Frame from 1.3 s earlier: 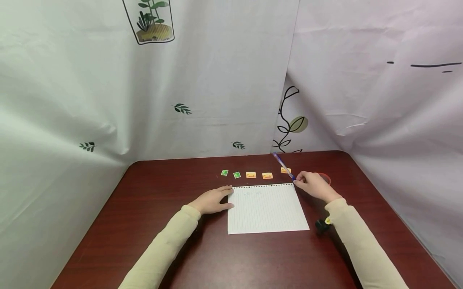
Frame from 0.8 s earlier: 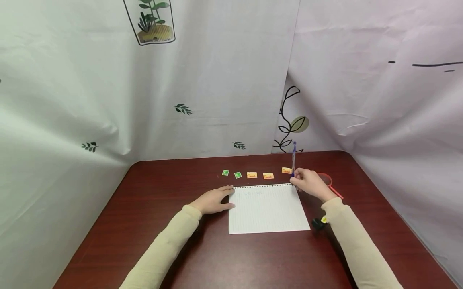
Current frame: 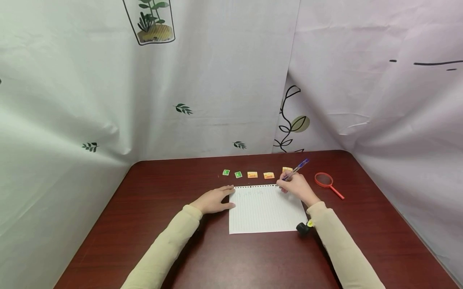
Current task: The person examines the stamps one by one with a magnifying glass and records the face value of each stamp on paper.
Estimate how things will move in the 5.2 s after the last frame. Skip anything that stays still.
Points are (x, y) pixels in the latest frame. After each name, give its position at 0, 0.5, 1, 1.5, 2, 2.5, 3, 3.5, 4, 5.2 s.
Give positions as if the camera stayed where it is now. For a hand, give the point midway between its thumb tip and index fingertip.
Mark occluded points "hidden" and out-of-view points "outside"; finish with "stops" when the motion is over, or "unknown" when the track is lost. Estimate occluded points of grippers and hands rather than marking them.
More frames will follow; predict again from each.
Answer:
blue ballpoint pen: (293, 173) (287, 177) (285, 178) (283, 178) (283, 177) stops
right hand: (278, 184) (271, 187) stops

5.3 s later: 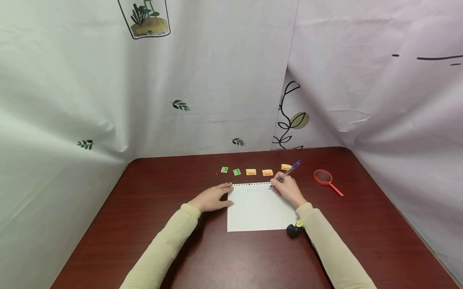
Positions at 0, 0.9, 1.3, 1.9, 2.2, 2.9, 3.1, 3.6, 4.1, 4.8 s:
blue ballpoint pen: (286, 174) (288, 174) (287, 175) (287, 175) (286, 174) (289, 172) (289, 173) (290, 172) (291, 173) (297, 176)

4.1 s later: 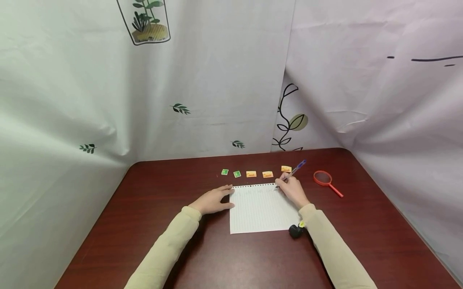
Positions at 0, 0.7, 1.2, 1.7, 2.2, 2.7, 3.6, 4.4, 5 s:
blue ballpoint pen: (291, 174) (297, 177) (298, 181) (312, 185) (315, 197) (315, 202) (312, 205) (310, 207) (308, 207)
right hand: (276, 183) (276, 181) (278, 184) (293, 184) (301, 188) (304, 193) stops

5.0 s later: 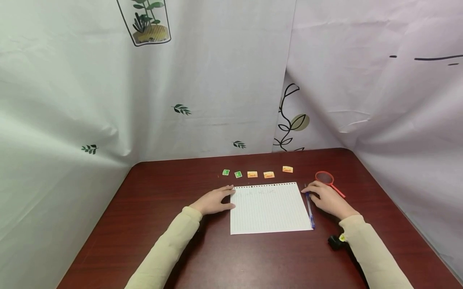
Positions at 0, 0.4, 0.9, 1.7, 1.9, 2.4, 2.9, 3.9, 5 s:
red magnifying glass: (329, 182) (329, 182) (329, 182) (329, 182) (329, 182) (329, 182) (329, 182) (330, 180) (313, 170)
right hand: (306, 195) (306, 196) (303, 190) (301, 184) (306, 180) (322, 174) (334, 181) (332, 189) (319, 178)

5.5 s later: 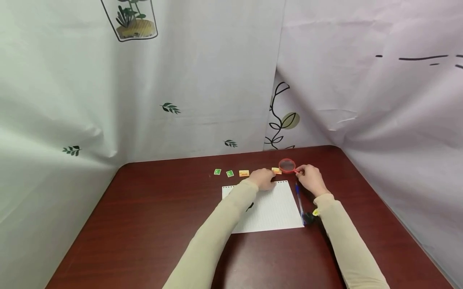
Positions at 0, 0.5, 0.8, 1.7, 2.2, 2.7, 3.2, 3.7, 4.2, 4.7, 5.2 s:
red magnifying glass: (291, 168) (287, 170) (287, 170) (287, 169) (291, 167) (298, 168) (315, 172) (329, 178) (331, 179) stops
left hand: (271, 185) (274, 181) (274, 181) (274, 183) (272, 180) (271, 181) (272, 180) (260, 174) (243, 180) (227, 188) (223, 196)
right hand: (296, 174) (292, 175) (292, 175) (293, 174) (297, 173) (304, 173) (321, 179) (335, 185) (337, 187) (331, 180) (305, 187)

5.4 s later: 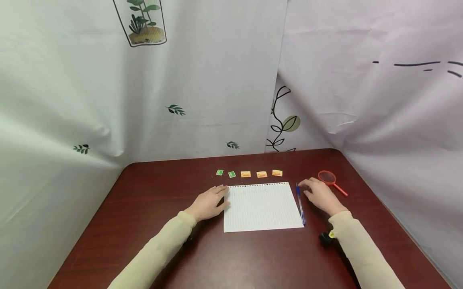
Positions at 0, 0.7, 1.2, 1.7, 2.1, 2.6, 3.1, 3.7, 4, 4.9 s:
blue ballpoint pen: (301, 205) (298, 206) (289, 203) (280, 195) (278, 195) (276, 186) (278, 170) (295, 166) (306, 168) (297, 174)
left hand: (226, 199) (229, 208) unknown
right hand: (301, 191) (294, 189) (295, 191) (294, 194) (293, 196) (290, 193) (288, 185) (288, 181) (290, 182) (280, 184)

